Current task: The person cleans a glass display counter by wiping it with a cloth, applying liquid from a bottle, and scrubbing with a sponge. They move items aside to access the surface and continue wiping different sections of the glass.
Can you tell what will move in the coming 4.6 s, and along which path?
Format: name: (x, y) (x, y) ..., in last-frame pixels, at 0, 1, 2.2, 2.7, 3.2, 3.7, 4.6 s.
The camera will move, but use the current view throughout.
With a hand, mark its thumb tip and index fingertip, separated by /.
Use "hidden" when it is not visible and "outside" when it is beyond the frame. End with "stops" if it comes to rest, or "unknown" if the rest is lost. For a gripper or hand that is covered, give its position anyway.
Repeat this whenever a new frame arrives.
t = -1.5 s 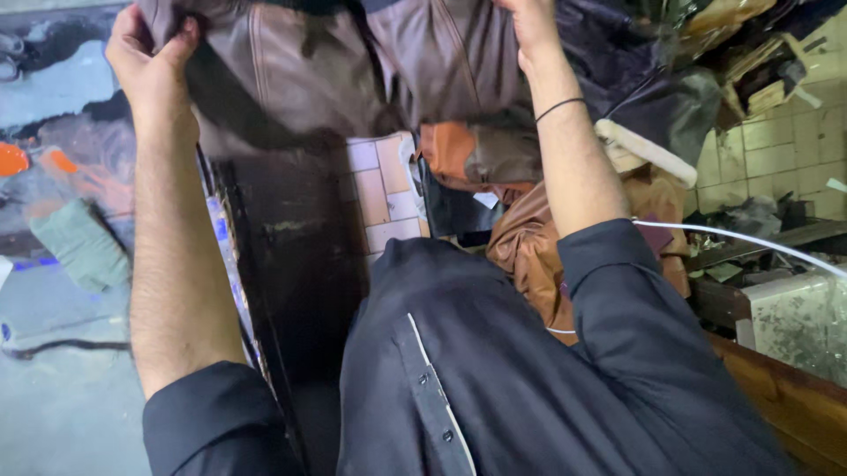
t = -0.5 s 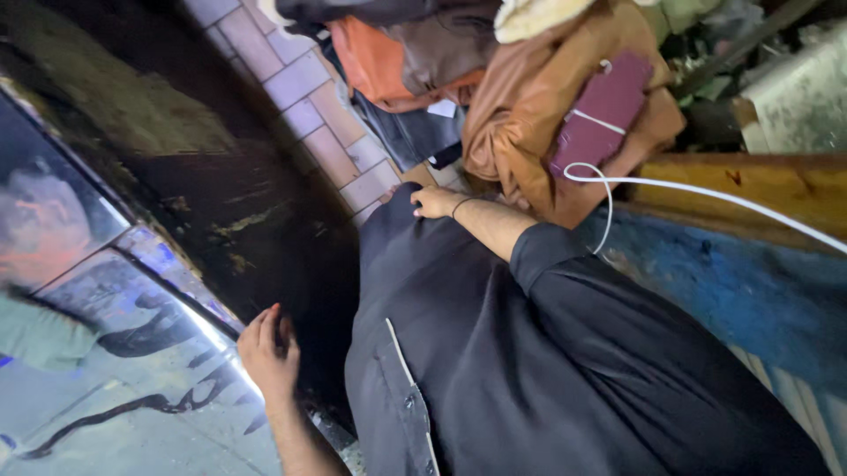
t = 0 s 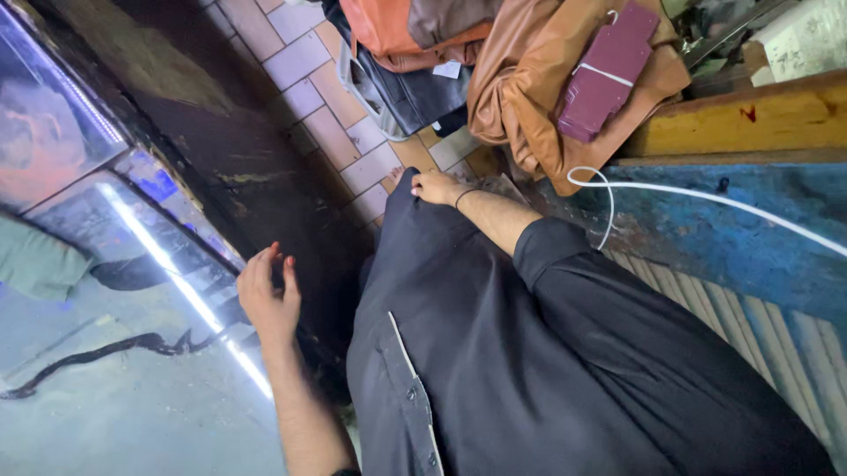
grey-green cloth: (40, 260) (40, 260) (106, 298) (123, 314) (124, 325) (58, 291) outside
left hand: (288, 261)/(275, 249) (307, 284)/(296, 275) (187, 255)/(138, 290) (166, 279)/(138, 299) (155, 271)/(148, 286) (120, 292)/(99, 281) (133, 301)/(102, 304)
right hand: (411, 197)/(413, 193) (265, 151)/(253, 137) (152, 230)/(85, 212) (172, 251)/(139, 236) (175, 264)/(122, 274) (103, 250)/(52, 244) outside

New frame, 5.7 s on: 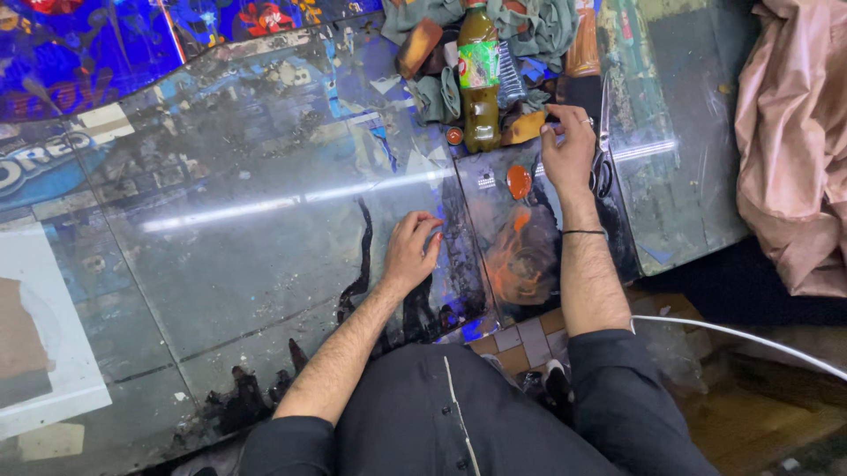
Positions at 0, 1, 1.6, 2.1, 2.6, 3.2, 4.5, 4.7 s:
orange-stained sponge: (420, 48) (406, 62) (537, 186) (589, 251) (562, 251) (536, 169) (575, 243) (572, 246)
plastic bottle with green label: (479, 77) (479, 77) (479, 77) hidden hidden (457, 255) (492, 283) (490, 284)
left hand: (438, 238)/(438, 223) (435, 233)/(436, 221) (446, 218)/(444, 204) unknown
right hand: (549, 129)/(552, 108) (415, 65)/(385, 38) (552, 204)/(545, 177) (628, 256)/(600, 235) (580, 261)/(591, 236) (547, 168)/(553, 152) (587, 269)/(588, 229) (579, 265)/(582, 235)

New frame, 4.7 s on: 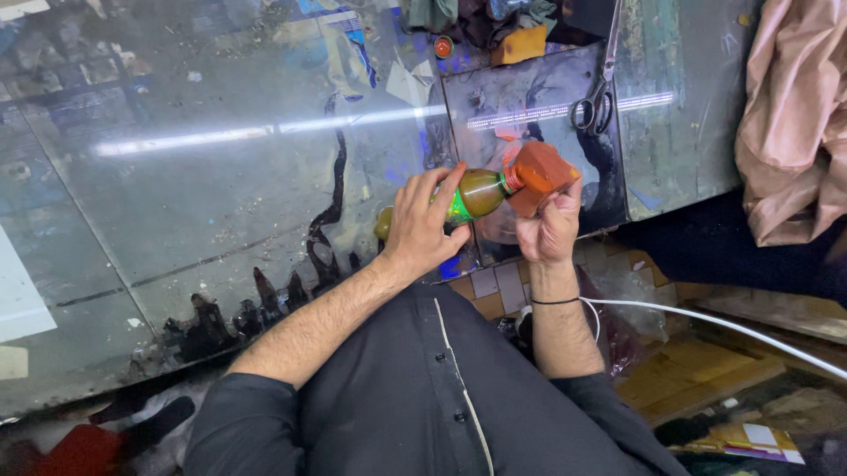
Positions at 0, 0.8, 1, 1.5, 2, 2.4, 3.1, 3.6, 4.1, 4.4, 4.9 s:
orange-stained sponge: (541, 176) (549, 180) (537, 182) (532, 176) (543, 181) (552, 193) (556, 185) (529, 95) (511, 165) (570, 166) (536, 191)
plastic bottle with green label: (453, 202) (455, 211) (458, 212) (460, 215) (460, 216) (457, 218) (455, 215) (427, 192) (429, 195) (438, 204) (451, 216)
left hand: (463, 227)/(461, 164) (467, 234)/(465, 173) (468, 236)/(468, 174) (472, 241)/(467, 177) (472, 242)/(467, 178) (469, 246)/(467, 182) (467, 242)/(467, 179) (445, 215)/(419, 155) (448, 218)/(424, 157) (454, 228)/(438, 167) (463, 240)/(458, 177)
right hand: (548, 191)/(555, 160) (566, 193)/(564, 156) (545, 194)/(553, 164) (527, 196)/(550, 171) (542, 200)/(573, 184) (553, 205)/(580, 189) (553, 200)/(576, 181) (535, 98)/(540, 79) (518, 164)/(518, 156) (600, 159)/(578, 138) (548, 203)/(551, 173)

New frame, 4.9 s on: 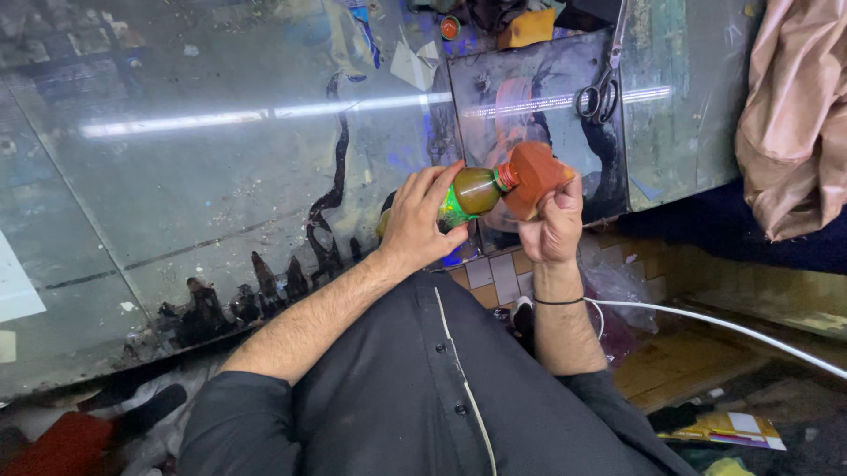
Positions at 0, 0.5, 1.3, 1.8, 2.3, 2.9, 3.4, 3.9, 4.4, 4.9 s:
orange-stained sponge: (536, 178) (561, 168) (556, 165) (533, 110) (507, 156) (546, 151) (538, 53) (471, 34) (465, 8) (469, 11)
plastic bottle with green label: (453, 201) (453, 205) (454, 206) (432, 188) (431, 189) (438, 199) (400, 208) (385, 208) stops
left hand: (461, 227)/(459, 163) (461, 232)/(461, 167) (464, 233)/(460, 166) (447, 215)/(427, 149) (446, 218)/(428, 153) (452, 225)/(441, 159) (418, 232)/(392, 166) (403, 232)/(371, 168) stops
right hand: (548, 191)/(551, 160) (569, 180)/(572, 151) (544, 186)/(576, 166) (536, 113)/(543, 97) (509, 154)/(514, 145) (550, 170)/(559, 137) (554, 71)/(562, 44) (482, 34)/(489, 31) (460, 24)/(479, 6) (464, 33)/(463, 4)

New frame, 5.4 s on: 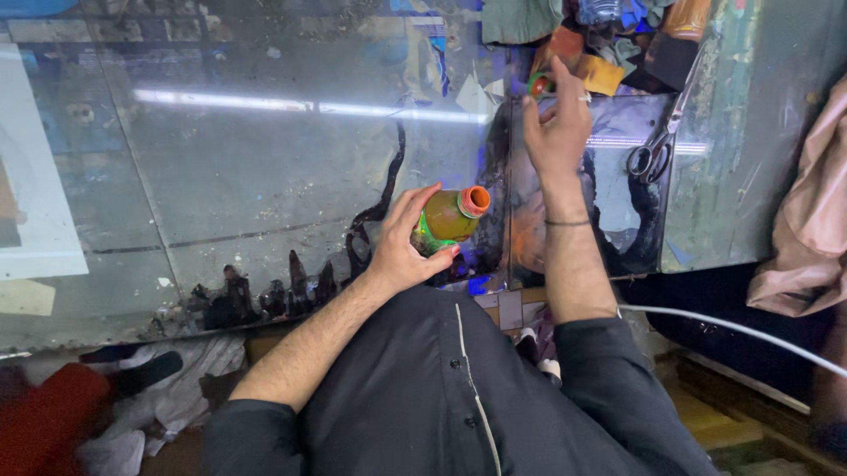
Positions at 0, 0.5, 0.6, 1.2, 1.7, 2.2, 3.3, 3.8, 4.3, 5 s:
plastic bottle with green label: (439, 223) (443, 223) (444, 226) (454, 234) (457, 233) (464, 236) (478, 262) (504, 206) (677, 62) (691, 2)
green bottle cap: (541, 86) (508, 207) (507, 213) (511, 229) (516, 230) (508, 231) (527, 257) (541, 196) hidden hidden
left hand: (454, 248)/(438, 183) (449, 250)/(456, 187) (448, 255)/(458, 192) (452, 260)/(476, 202) (453, 258)/(480, 201) (455, 263)/(482, 205) (476, 292)/(510, 243) (508, 233)/(530, 173) (539, 151)/(509, 65) (457, 152)/(446, 110)
right hand: (524, 99)/(543, 63) (510, 220)/(521, 194) (509, 228)/(520, 204) (509, 241)/(527, 219) (519, 242)/(525, 211) (522, 238)/(532, 209) (543, 259)/(552, 249) (575, 182)/(557, 195) (637, 96)/(688, 79) (690, 5)/outside

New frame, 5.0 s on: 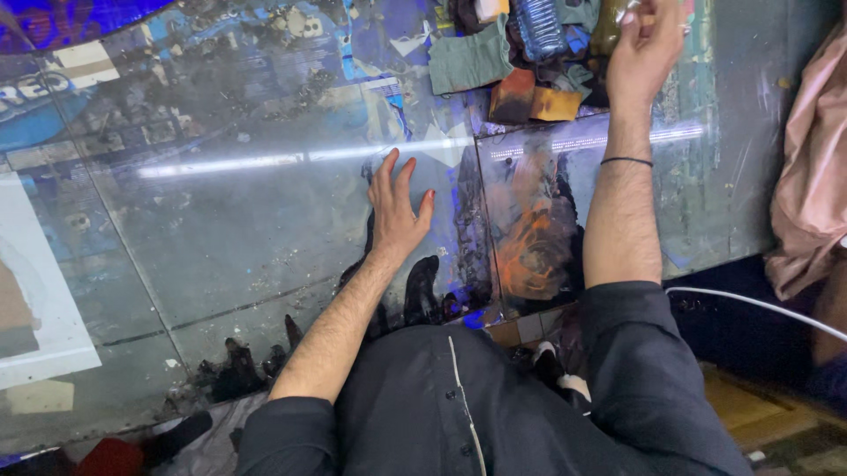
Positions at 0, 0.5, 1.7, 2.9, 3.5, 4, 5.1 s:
grey-green cloth: (470, 61) (445, 62) (477, 87) hidden (454, 86) hidden hidden
dark stained rag: hidden hidden (663, 235) (585, 268) (537, 164) (507, 164) (509, 156)
left hand: (430, 194)/(410, 160) (429, 197)/(413, 164) (467, 118)/(474, 89) (246, 231)/(228, 210) (246, 217)/(224, 201) (243, 214)/(221, 196) (238, 207)/(215, 188)
right hand: (620, 20)/outside (484, 83)/(489, 47) (713, 257)/(727, 240) (572, 242)/(588, 234) (524, 178)/(539, 153) (504, 171)/(524, 143) (506, 167)/(515, 139)

